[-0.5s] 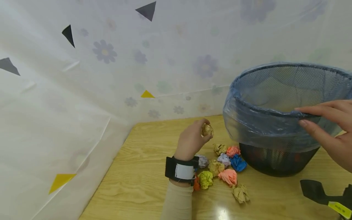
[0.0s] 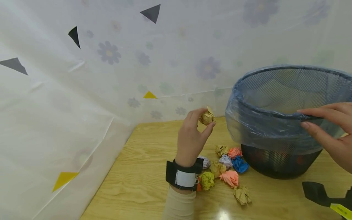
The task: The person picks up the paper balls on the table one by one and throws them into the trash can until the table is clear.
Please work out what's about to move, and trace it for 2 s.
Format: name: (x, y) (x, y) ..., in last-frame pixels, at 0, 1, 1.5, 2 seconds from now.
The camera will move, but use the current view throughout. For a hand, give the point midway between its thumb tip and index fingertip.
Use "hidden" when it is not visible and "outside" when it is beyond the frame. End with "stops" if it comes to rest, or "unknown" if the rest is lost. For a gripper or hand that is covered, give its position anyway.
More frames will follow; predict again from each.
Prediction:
tan paper ball: (207, 117) (216, 117) (229, 111) (243, 96)
left hand: (213, 116) (222, 116) (236, 110) (250, 97)

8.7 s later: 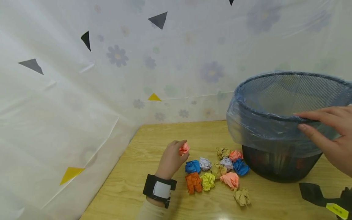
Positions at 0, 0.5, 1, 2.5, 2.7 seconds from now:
pink paper ball: (184, 149) (197, 141) (206, 135) (247, 96) hidden
left hand: (190, 148) (203, 140) (213, 135) (253, 95) unknown

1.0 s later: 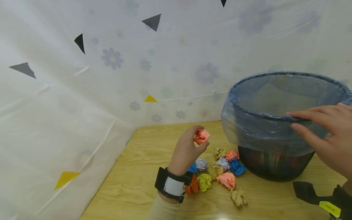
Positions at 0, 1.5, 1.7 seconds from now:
pink paper ball: (201, 136) (239, 97) hidden
left hand: (208, 136) (246, 96) unknown

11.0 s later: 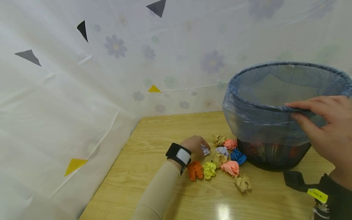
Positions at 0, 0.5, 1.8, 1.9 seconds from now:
pale lavender paper ball: (205, 150) (203, 148) (222, 78) (228, 71)
left hand: (208, 153) (208, 150) (229, 78) (233, 73)

